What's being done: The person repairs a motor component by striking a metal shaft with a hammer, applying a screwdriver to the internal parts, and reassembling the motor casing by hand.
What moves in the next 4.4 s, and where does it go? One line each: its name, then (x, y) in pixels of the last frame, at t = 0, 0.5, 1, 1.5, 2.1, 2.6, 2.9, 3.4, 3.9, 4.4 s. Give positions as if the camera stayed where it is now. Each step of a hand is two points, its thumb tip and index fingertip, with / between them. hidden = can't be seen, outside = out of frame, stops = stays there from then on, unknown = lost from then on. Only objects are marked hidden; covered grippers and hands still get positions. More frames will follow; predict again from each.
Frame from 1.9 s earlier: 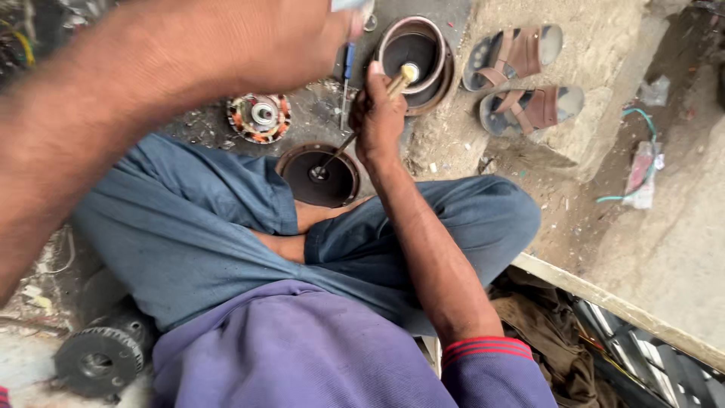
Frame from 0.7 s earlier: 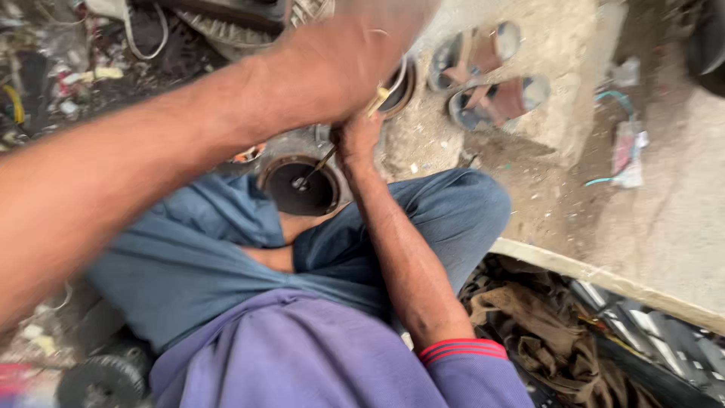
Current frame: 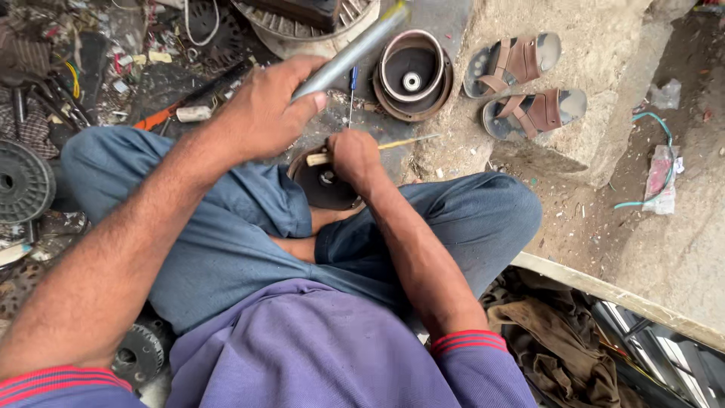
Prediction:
silver metal rod: (340, 62) (297, 70) (347, 57) (372, 60) (352, 36) (335, 14) (357, 52) (407, 3) (342, 58) (286, 105)
yellow-handled screwdriver: (369, 148) (368, 120) (414, 98) (360, 122) (360, 125) (359, 121) (363, 121) (353, 129) (370, 111) (357, 155)
left hand: (321, 98)/(326, 59) (278, 107)/(283, 70) (332, 91)/(340, 50) (341, 94)/(351, 53) (358, 50)/(356, 27) (321, 51)/(317, 25) (334, 87)/(346, 37) (359, 63)/(372, 16) unknown
right hand: (336, 151)/(335, 149) (328, 110)/(333, 107) (434, 39)/(415, 72) (364, 77)/(358, 100) (364, 76)/(357, 106) (361, 70)/(357, 100) (360, 71)/(359, 102) (349, 84)/(350, 106) (376, 56)/(375, 86) (330, 165)/(333, 153)

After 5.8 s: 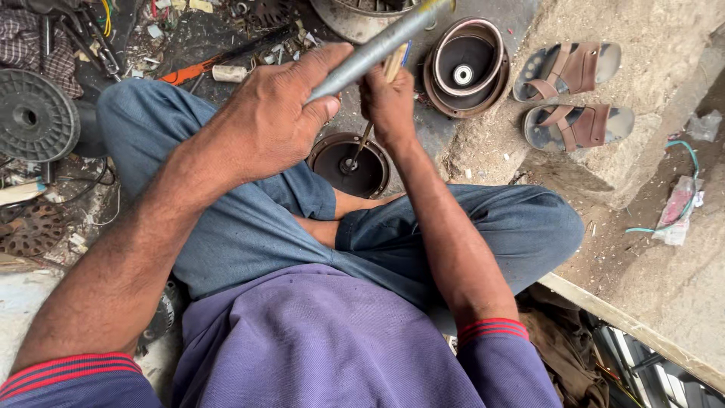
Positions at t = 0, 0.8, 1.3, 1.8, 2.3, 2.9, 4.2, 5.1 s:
silver metal rod: (366, 57) (432, 34) (421, 36) (412, 39) (462, 47) outside (173, 78) (54, 79)
yellow-handled screwdriver: (377, 109) (400, 105) (405, 100) (405, 108) (411, 111) (418, 110) (270, 110) (239, 106)
left hand: (334, 102)/(342, 43) (373, 77)/(387, 28) (383, 13)/(376, 5) (361, 79)/(381, 25) (395, 79)/(412, 28) (403, 0)/outside (228, 120)/(200, 58) (193, 109)/(170, 62)
right hand: (371, 56)/(367, 81) (398, 55)/(385, 78) (404, 47)/(395, 75) (410, 49)/(395, 83) (403, 56)/(392, 87) (404, 50)/(401, 87) (273, 82)/(303, 107) (275, 80)/(303, 103)

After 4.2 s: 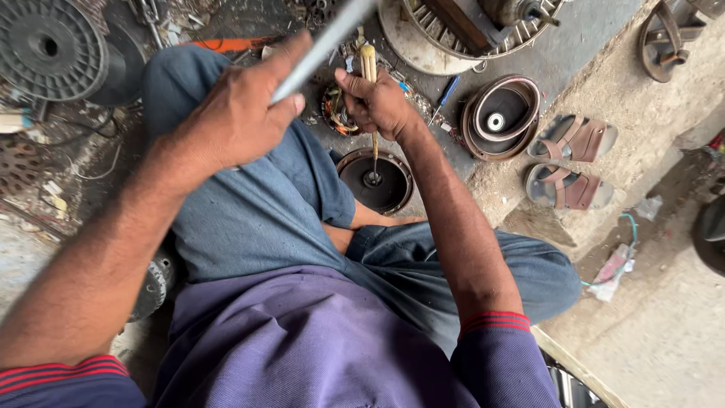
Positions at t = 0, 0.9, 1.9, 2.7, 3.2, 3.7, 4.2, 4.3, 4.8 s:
silver metal rod: (317, 54) outside (236, 56) (117, 24) (171, 24) outside stops
yellow-handled screwdriver: (372, 113) (355, 102) (365, 104) (418, 81) (412, 113) (406, 104) stops
round brown motor end cover: (373, 181) (373, 181) (373, 181) (373, 181) (373, 181) (373, 181) (373, 181) (373, 181) (393, 148)
copper-wound stator with shaft: (339, 110) (339, 110) (339, 110) (339, 110) (339, 110) (366, 97) (422, 169) (445, 176) (452, 198)
left hand: (303, 101)/(303, 28) (276, 77)/(272, 20) (287, 124)/(282, 63) (167, 38)/(147, 27) (176, 40)/(174, 36) (380, 117)/(382, 101) (396, 162)/(414, 126) (397, 176)/(402, 97) (375, 142)/(382, 119)
right hand: (340, 72)/(356, 106) (339, 70)/(356, 103) (354, 61)/(367, 90) (405, 57)/(415, 86) (410, 114)/(420, 88) (414, 178)/(428, 145) (481, 157)/(418, 114) (489, 171)/(449, 125) (414, 200)/(471, 162)

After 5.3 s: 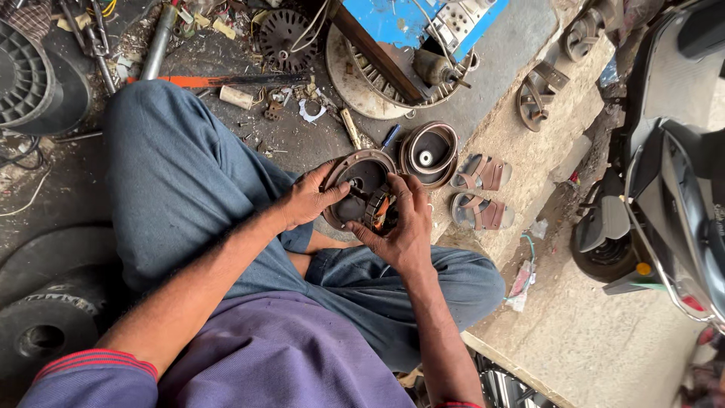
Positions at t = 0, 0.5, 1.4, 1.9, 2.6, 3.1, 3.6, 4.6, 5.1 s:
round brown motor end cover: (359, 189) (372, 187) (364, 183) (356, 228) (350, 176) (342, 183) (337, 181) (354, 192) (358, 201)
copper-wound stator with shaft: (378, 209) (360, 188) (360, 175) (351, 226) hidden hidden hidden (352, 172) (413, 209)
left hand: (350, 186)/(352, 161) (357, 182)/(367, 166) (342, 178)/(350, 164) (347, 194)/(363, 186) (292, 129)/(280, 109) (327, 182)/(321, 161) (333, 184)/(319, 152) (347, 233)/(353, 144) (355, 240)/(384, 173)
right hand: (350, 226)/(393, 175) (339, 227)/(376, 164) (371, 188)/(401, 156) (369, 199)/(322, 212) (366, 160)/(369, 144) (329, 203)/(363, 154) (341, 179)/(355, 155) (380, 172)/(357, 155) (379, 183)/(358, 168)

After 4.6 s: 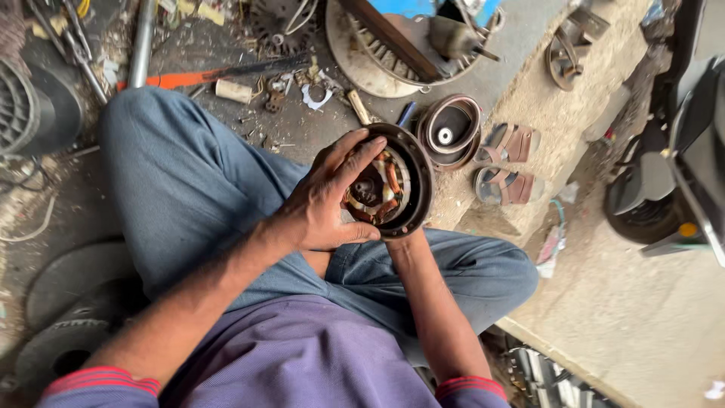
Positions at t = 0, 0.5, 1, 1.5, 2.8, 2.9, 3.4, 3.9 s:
round brown motor end cover: (382, 181) (403, 199) (419, 191) (410, 187) (361, 159) (360, 160) (378, 181) (356, 176)
copper-wound stator with shaft: (374, 189) (380, 200) (387, 192) (383, 191) (381, 164) (378, 166) (365, 168) (353, 169)
left hand: (374, 232)/(376, 137) (384, 239)/(414, 168) (398, 236)/(431, 159) (392, 230)/(427, 155) (331, 166)/(328, 125) (333, 160)/(332, 120) (538, 84)/(543, 78) unknown
right hand: (411, 155)/(384, 137) (410, 167)/(385, 153) (417, 162)/(392, 147) (412, 157)/(388, 136) (342, 189)/(379, 131) (343, 190)/(381, 131) (345, 185)/(368, 153) (345, 180)/(370, 147)

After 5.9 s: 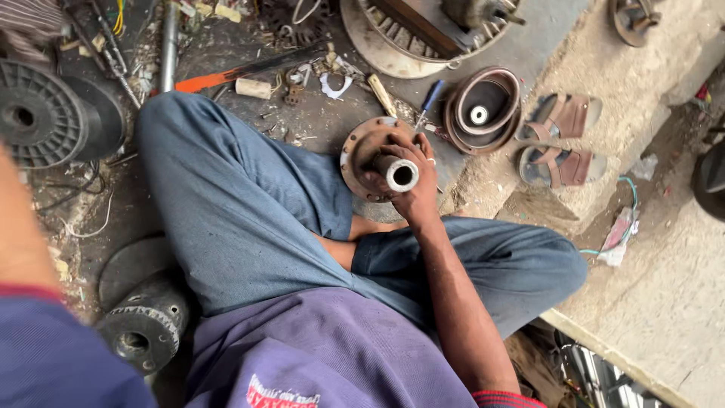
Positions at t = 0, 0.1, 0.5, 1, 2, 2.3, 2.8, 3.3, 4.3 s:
short steel tube: (398, 172) (398, 172) (394, 167) (394, 167) (395, 165) (397, 167) (401, 171) (469, 142) (419, 118)
claw hammer with rebar handle: hidden hidden (243, 89) (342, 196) (324, 226) (314, 210) (195, 129) (62, 66) (60, 63)
right hand: (368, 176)/(384, 153) (370, 175)/(385, 153) (368, 173)/(383, 151) (368, 177)/(376, 152) (377, 164)/(378, 143) (377, 159)/(383, 138) (367, 176)/(384, 155) (437, 134)/(438, 127) (399, 137)/(400, 122)

